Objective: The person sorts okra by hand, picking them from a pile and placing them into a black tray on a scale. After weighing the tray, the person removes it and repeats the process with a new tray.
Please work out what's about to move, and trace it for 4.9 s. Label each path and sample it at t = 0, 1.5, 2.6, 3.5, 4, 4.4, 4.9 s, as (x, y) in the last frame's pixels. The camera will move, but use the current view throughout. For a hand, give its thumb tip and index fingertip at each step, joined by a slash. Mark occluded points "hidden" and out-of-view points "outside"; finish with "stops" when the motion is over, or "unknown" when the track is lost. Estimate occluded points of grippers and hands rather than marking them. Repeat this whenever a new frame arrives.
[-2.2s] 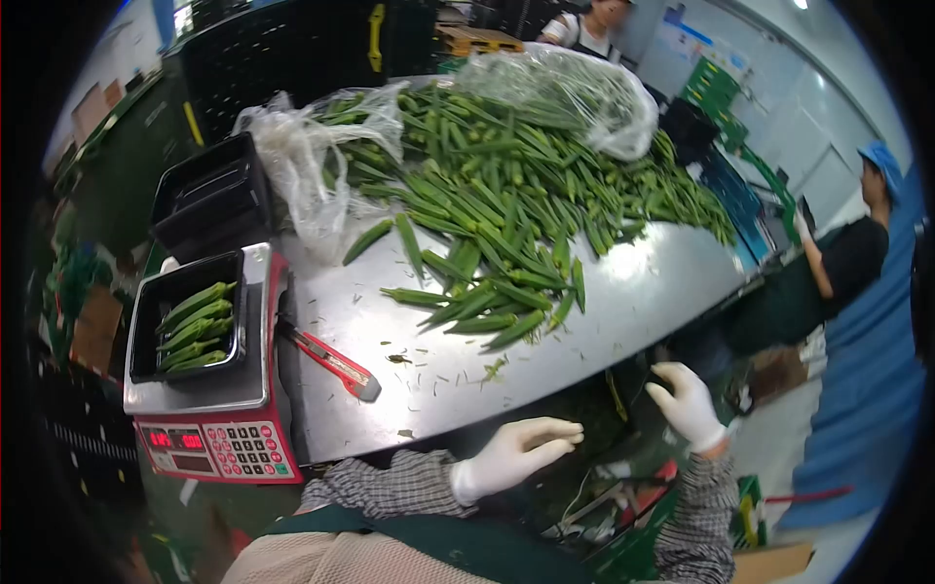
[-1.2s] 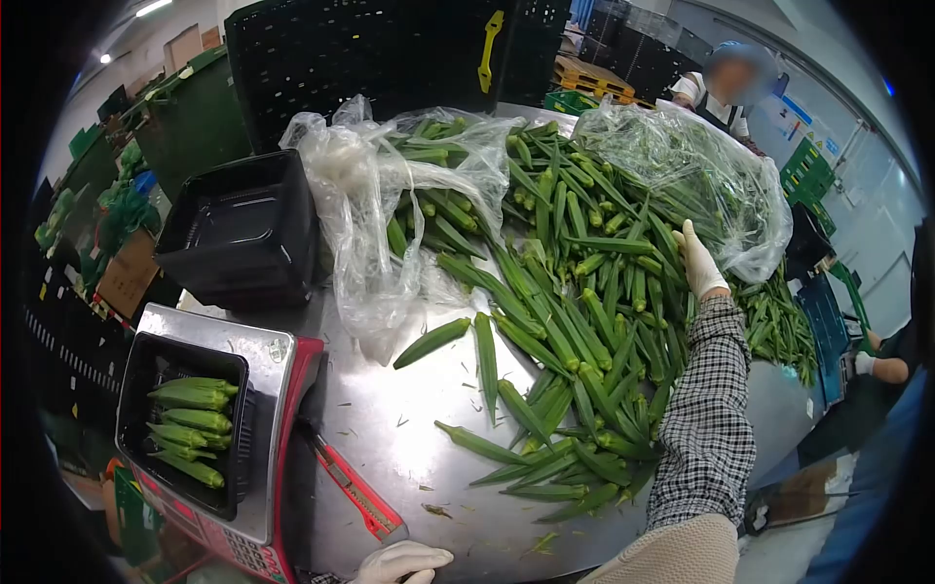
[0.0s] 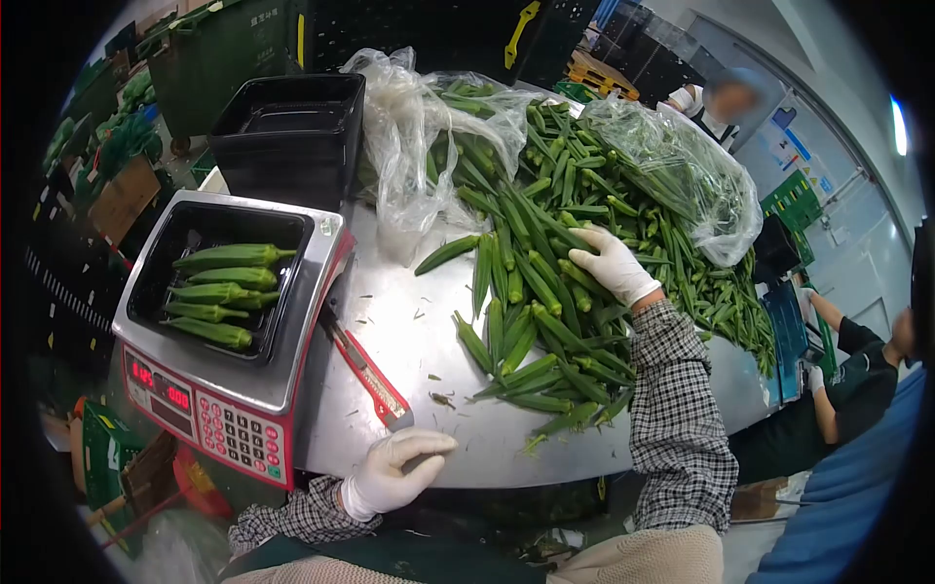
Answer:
bunch of green okra: hidden hidden hidden hidden hidden (606, 291) (545, 451)
left hand: (437, 463)/(449, 445) (529, 465)/(546, 452) (532, 459)/(543, 446) (520, 457)/(536, 447) (520, 460)/(538, 451) (520, 463)/(537, 453) (517, 454)/(546, 455)
right hand: (574, 253)/(578, 228) (602, 434)/(589, 433) (642, 457)/(642, 446) (727, 421)/(725, 413) (647, 401)/(655, 379) (637, 317)/(628, 322) (576, 436)/(574, 438)

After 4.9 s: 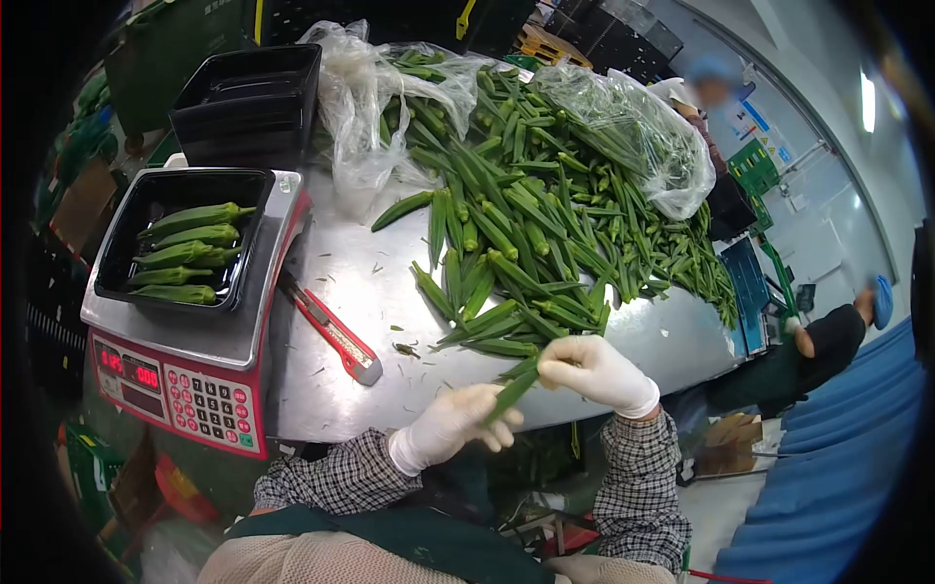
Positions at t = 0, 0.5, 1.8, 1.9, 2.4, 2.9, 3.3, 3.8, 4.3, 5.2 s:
bunch of green okra: (514, 390) (480, 383) (480, 396) (480, 393) (460, 380) (454, 380) (452, 379) (451, 382) (453, 383) (465, 383)
green okra pod: hidden hidden hidden hidden (522, 249) (510, 317) (518, 359) hidden hidden hidden
left hand: (486, 393)/(515, 395) (488, 407)/(497, 396) (481, 405)/(509, 400) (489, 420)/(505, 407) (475, 395)/(494, 379) (470, 389)/(491, 375) (471, 391)/(488, 375) (474, 399)/(485, 379) (473, 395)/(487, 378) (481, 410)/(494, 379)
right hand: (543, 370)/(541, 375) (635, 266)/(629, 265) (543, 387)/(527, 370) (519, 348)/(510, 326) (540, 279)/(537, 271) (522, 363)/(535, 343) (547, 393)/(556, 376) (518, 346)/(513, 325) (544, 272)/(526, 265) (537, 284)/(539, 274)

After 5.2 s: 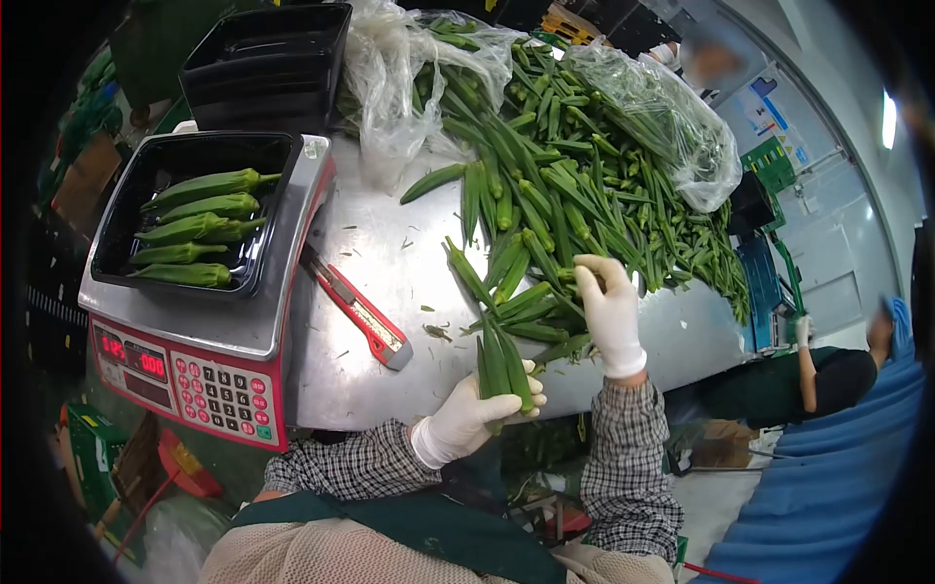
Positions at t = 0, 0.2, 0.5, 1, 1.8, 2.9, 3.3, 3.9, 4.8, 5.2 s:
bunch of green okra: (503, 371) (501, 367) (496, 362) (436, 375) (365, 275) (169, 222) stops
green okra pod: hidden hidden hidden hidden hidden hidden hidden (180, 219) (198, 206) (176, 232)
left hand: (520, 400)/(530, 367) (518, 396)/(528, 364) (517, 389)/(529, 364) (472, 411)/(481, 375) (395, 435)/(404, 361) (464, 434)/(468, 399) stops
right hand: (580, 271)/(581, 260) (559, 245)/(572, 238) (610, 244)/(611, 235) (474, 436)/(480, 370) (376, 373)/(360, 285) (255, 219)/(234, 185) (243, 200)/(232, 184) (227, 257)/(232, 228) (244, 265)/(248, 243) (227, 269)/(217, 243)

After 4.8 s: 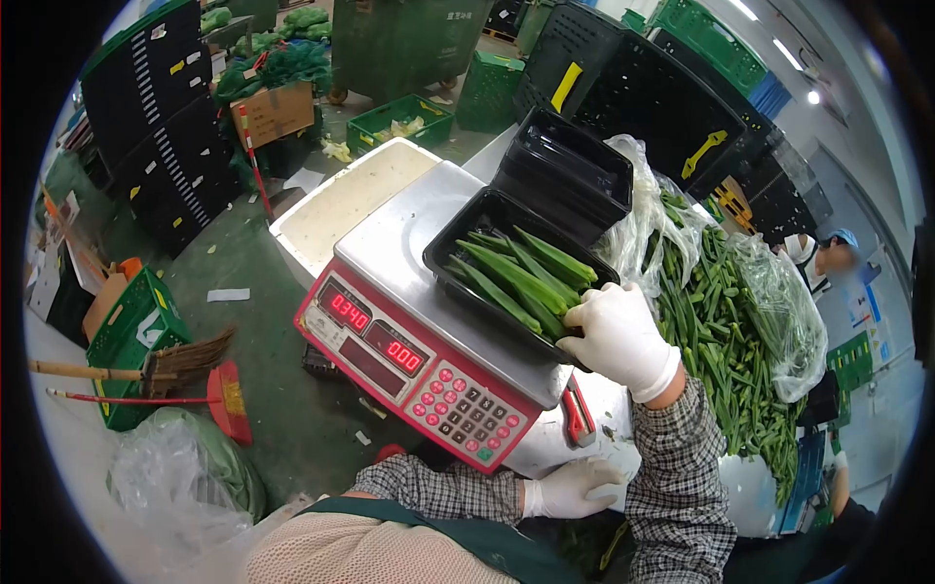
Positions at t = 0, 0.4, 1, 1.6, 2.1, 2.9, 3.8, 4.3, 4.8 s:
black plastic tray: (520, 272) (520, 272) (520, 272) (519, 271) (754, 473) (746, 505) stops
black plastic tray: (573, 161) (573, 161) (573, 161) (573, 161) (584, 163) (525, 248) (515, 277) stops
bunch of green okra: (526, 279) (526, 279) (526, 279) (526, 273) (754, 473) (750, 509) stops
bunch of green okra: hidden hidden hidden hidden hidden hidden (673, 504) (640, 472) (641, 474)
green okra pod: (544, 280) (565, 303) (661, 542) hidden hidden hidden hidden hidden hidden
left hand: (610, 497)/(621, 480) (610, 497)/(621, 479) (609, 502)/(617, 485) (556, 560)/(586, 544) (582, 185)/(596, 169) (492, 313)/(524, 283) (653, 513)/(673, 489) (645, 474)/(660, 467) (646, 468)/(659, 468)
right hand: (570, 343)/(576, 330) (597, 351)/(615, 338) (674, 555)/(682, 546) (595, 328)/(583, 339) (746, 518)/(740, 514) (719, 482)/(731, 472) (693, 518)/(705, 492) (695, 470)/(696, 464) (705, 479)/(691, 472)

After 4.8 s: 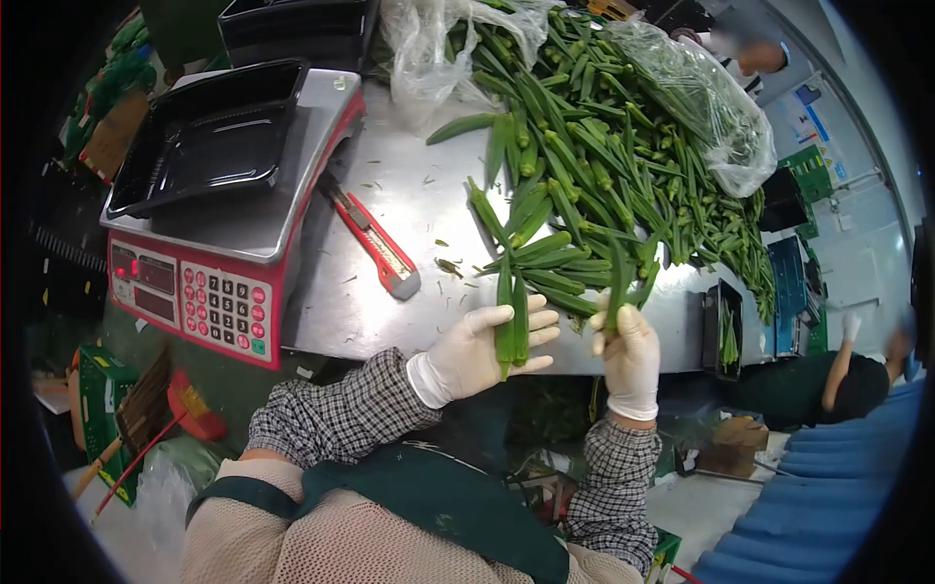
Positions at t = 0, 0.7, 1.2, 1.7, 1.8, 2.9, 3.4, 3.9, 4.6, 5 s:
curved green okra pod: (618, 285) (535, 305) (560, 332) hidden hidden hidden hidden hidden hidden hidden
green okra pod: hidden hidden hidden (549, 277) (549, 277) (549, 277) (566, 295) hidden hidden hidden
left hand: (508, 307)/(546, 303) (526, 326)/(552, 315) (530, 322)/(554, 315) (521, 327)/(537, 321) (523, 328)/(541, 322) (519, 319)/(539, 317) (522, 323)/(535, 321) (513, 321)/(531, 317) (520, 333)/(545, 313) (520, 332)/(540, 311)
right hand: (627, 307)/(602, 299) (560, 333)/(547, 321) (583, 349)/(568, 340) (594, 320)/(596, 299) (599, 316)/(597, 305) (587, 305)/(597, 290) (590, 321)/(606, 311) (645, 364)/(649, 344) (663, 340)/(667, 327) (595, 301)/(596, 287)

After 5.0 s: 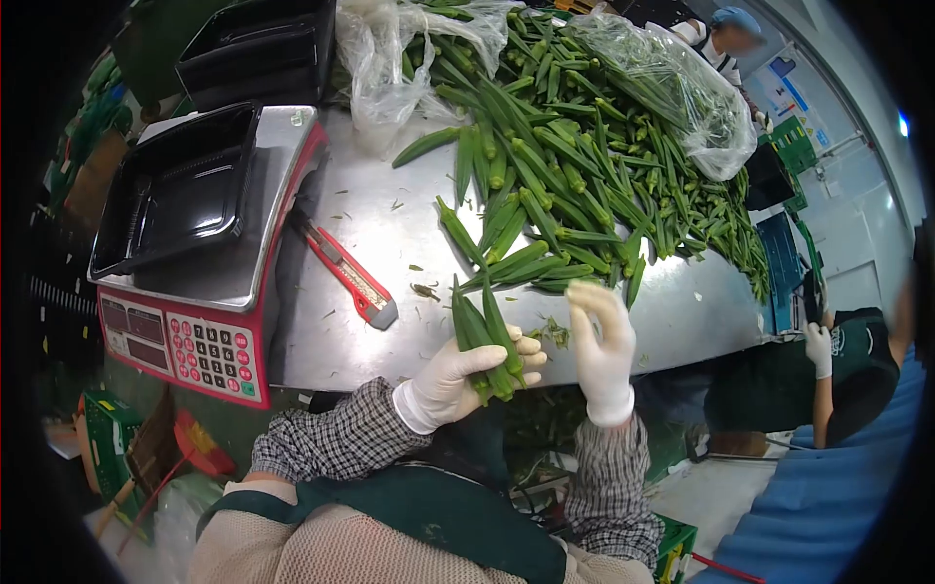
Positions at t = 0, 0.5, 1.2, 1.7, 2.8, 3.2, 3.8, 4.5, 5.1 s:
green okra pod: hidden hidden hidden hidden (565, 279) (597, 277) (608, 279) hidden hidden
green okra pod: hidden hidden hidden hidden (560, 289) (580, 286) (574, 286) (596, 315) hidden
right hand: (574, 312)/(574, 298) (611, 248)/(596, 241) (532, 264)/(521, 246) (580, 265)/(561, 263) (579, 306)/(587, 283) (615, 309)/(592, 302) (618, 308)/(613, 297) (606, 341)/(609, 323) (604, 271)/(604, 260)

